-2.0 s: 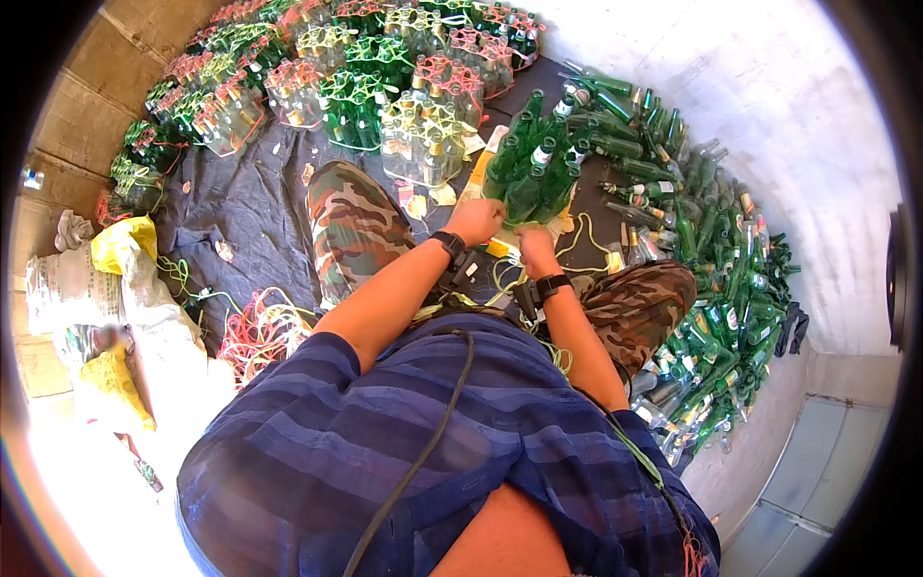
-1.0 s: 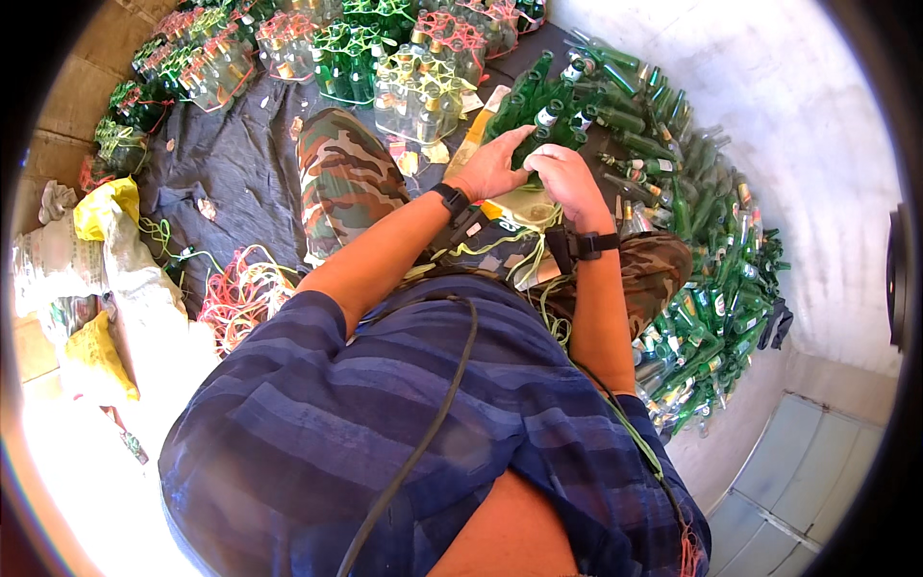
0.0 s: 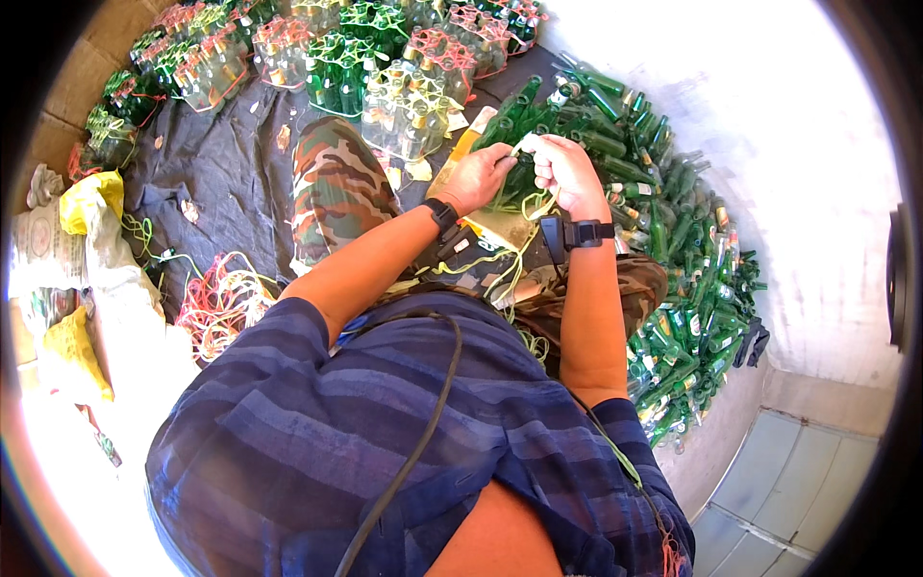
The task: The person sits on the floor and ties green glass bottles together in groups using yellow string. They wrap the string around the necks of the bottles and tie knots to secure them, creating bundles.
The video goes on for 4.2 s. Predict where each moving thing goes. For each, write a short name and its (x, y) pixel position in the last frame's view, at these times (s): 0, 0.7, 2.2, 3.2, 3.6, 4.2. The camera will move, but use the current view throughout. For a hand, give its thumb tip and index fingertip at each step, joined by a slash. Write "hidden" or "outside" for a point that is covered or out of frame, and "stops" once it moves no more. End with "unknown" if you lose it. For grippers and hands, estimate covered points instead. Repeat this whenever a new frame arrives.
yellow string: (534, 190) (548, 179) (581, 189) (597, 189) (595, 197) (603, 192)
left hand: (516, 163)/(513, 155) (510, 147)/(505, 151) (506, 145)/(505, 145) (472, 187)/(468, 182) (467, 184)/(468, 175) (488, 214)/(470, 184)
right hand: (535, 134)/(528, 146) (562, 223)/(564, 212) (658, 243)/(653, 240) (748, 195)/(730, 173) (755, 206)/(739, 182) (772, 207)/(761, 174)

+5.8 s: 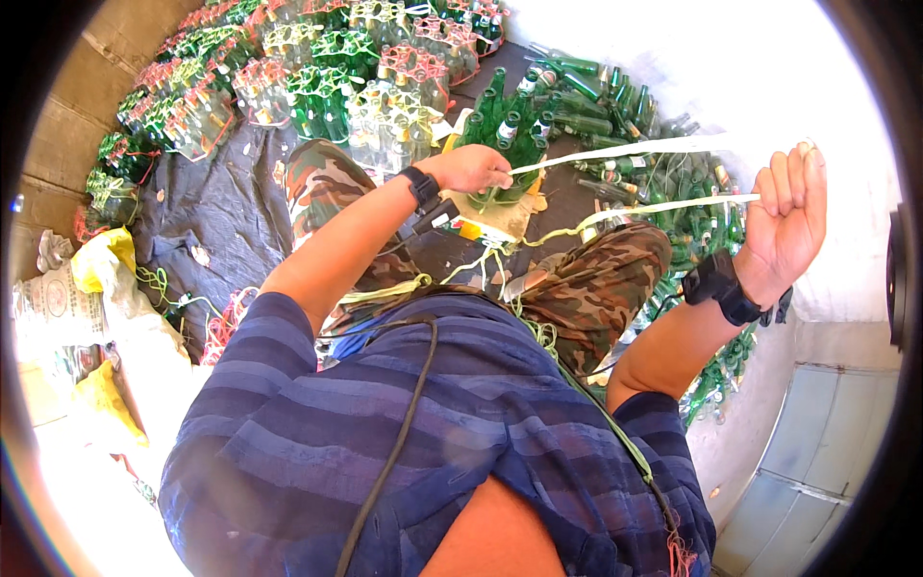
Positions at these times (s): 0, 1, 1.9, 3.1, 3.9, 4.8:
yellow string: (620, 150) (517, 136) (506, 131) (515, 182) (519, 183) (517, 130)
left hand: (508, 185)/(501, 187) (505, 150)/(491, 151) (494, 146)/(497, 138) (497, 174)/(514, 170) (499, 181)/(494, 177) (481, 158)/(478, 165)
right hand: (814, 158)/(802, 145) (542, 127)/(533, 95) (519, 124)/(519, 128) (525, 182)/(526, 183) (535, 189)/(539, 193) (563, 117)/(560, 119)

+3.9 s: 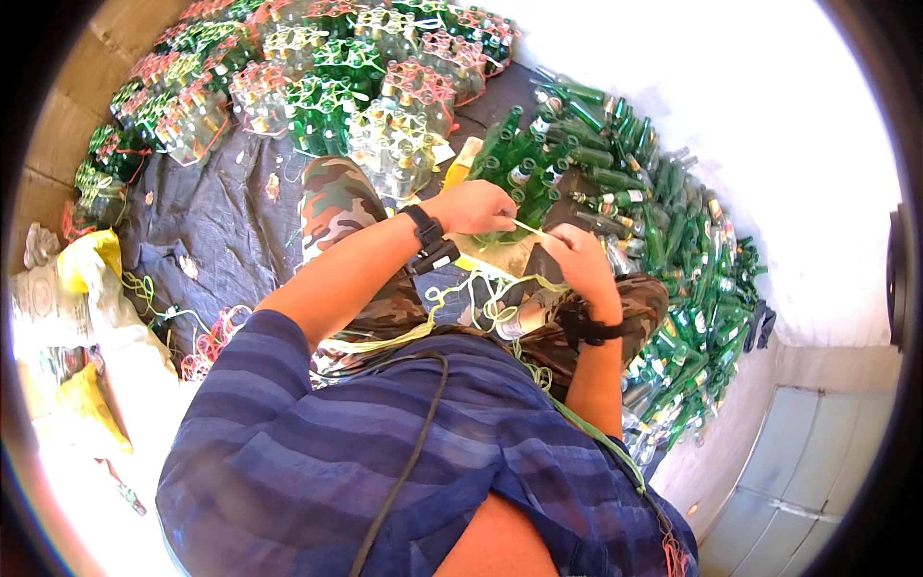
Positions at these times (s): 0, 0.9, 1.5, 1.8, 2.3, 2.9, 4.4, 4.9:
yellow string: (531, 231) (533, 176) (517, 116) (512, 115) (508, 104) (513, 111) (566, 154) (560, 196)
left hand: (511, 227)/(505, 221) (495, 203)/(490, 209) (471, 159)/(468, 172) (474, 151)/(472, 167) (480, 145)/(476, 162) (483, 145)/(480, 163) (479, 154)/(480, 153) (492, 194)/(499, 179)
right hand: (548, 240)/(550, 243) (580, 166)/(576, 168) (574, 110)/(567, 108) (557, 105)/(554, 100) (543, 108)/(544, 110) (548, 116)/(538, 115) (570, 180)/(567, 189) (549, 219)/(549, 228)

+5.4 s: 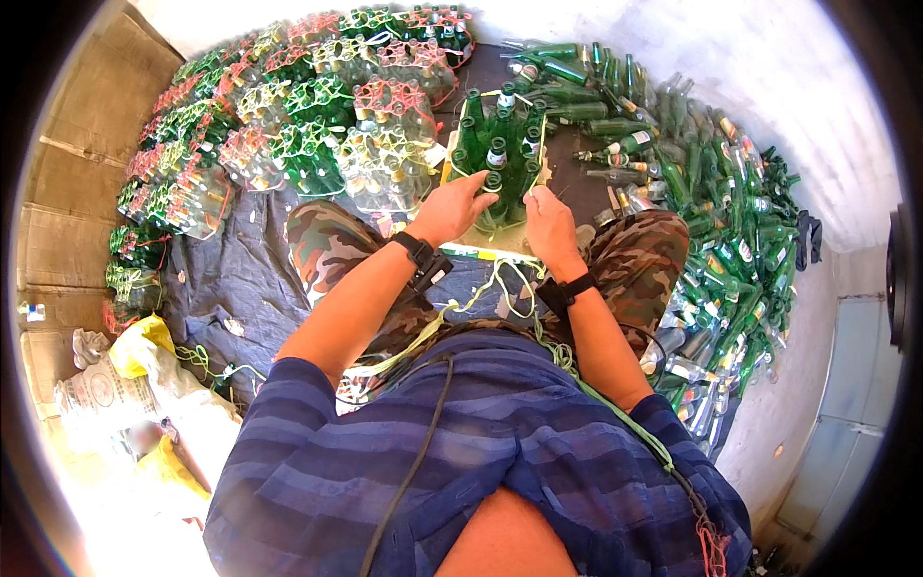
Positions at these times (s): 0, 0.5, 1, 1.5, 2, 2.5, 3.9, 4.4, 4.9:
yellow string: (541, 176) (536, 184) (524, 191) (511, 194) (472, 171) (470, 164) (500, 174) (507, 192) (515, 191)
left hand: (493, 198)/(483, 174) (499, 202)/(488, 177) (502, 203)/(492, 177) (492, 199)/(495, 176) (504, 213)/(510, 176) (506, 202)/(508, 198) (509, 189)/(498, 173) (502, 194)/(503, 171) (504, 195)/(510, 183)
right hand: (530, 195)/(535, 205) (521, 207)/(526, 210) (514, 216)/(519, 215) (492, 213)/(496, 213) (493, 204)/(499, 206) (490, 187)/(494, 189) (514, 178)/(518, 169) (519, 190)/(520, 189) (513, 196)/(507, 200)

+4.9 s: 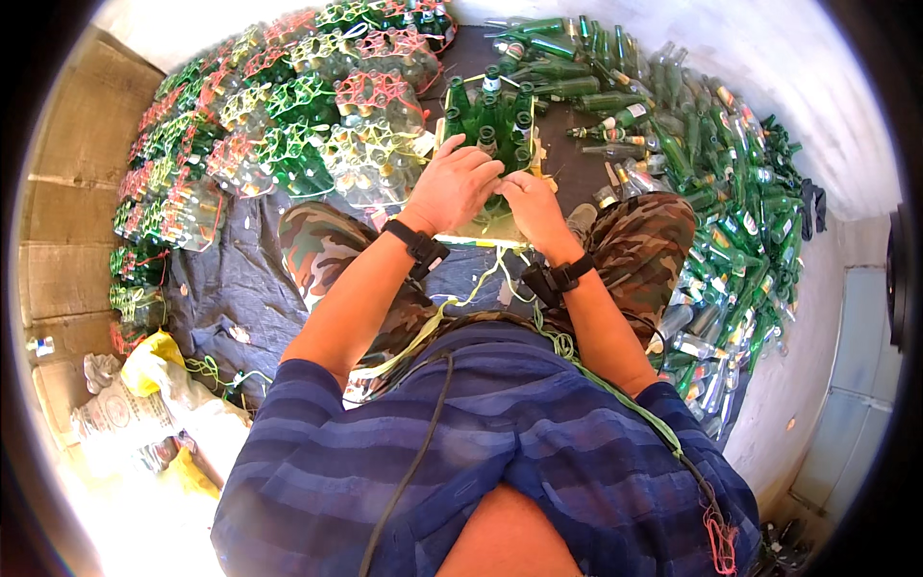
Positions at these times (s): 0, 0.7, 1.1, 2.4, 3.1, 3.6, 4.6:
yellow string: (505, 177) (504, 178) (512, 177) (506, 176) (497, 174) (492, 172) (488, 165)
left hand: (494, 184)/(499, 171) (494, 181)/(492, 178) (501, 181)/(501, 181) (496, 180)/(487, 168) (501, 157)/(475, 157) (473, 158)/(460, 152) (465, 123)/(470, 117)

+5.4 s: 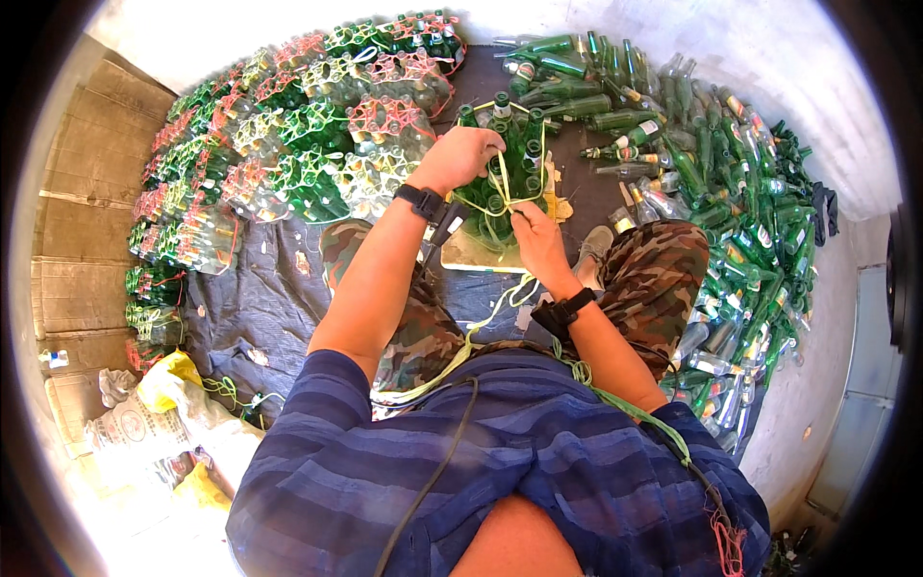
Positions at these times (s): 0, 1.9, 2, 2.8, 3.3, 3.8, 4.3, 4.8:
yellow string: (506, 199) (507, 206) (508, 206) (516, 206) (518, 207) (520, 205) (520, 205) (528, 205)
left hand: (496, 151)/(499, 148) (489, 164)/(485, 157) (496, 172)/(490, 163) (507, 213)/(512, 196) (510, 213)/(515, 199) stops
right hand: (516, 215)/(511, 210) (521, 222)/(517, 227) (521, 221)/(518, 226) (536, 202)/(525, 207) (529, 200)/(536, 219) (533, 202)/(542, 222) (534, 204)/(543, 225) (545, 189)/(556, 211)

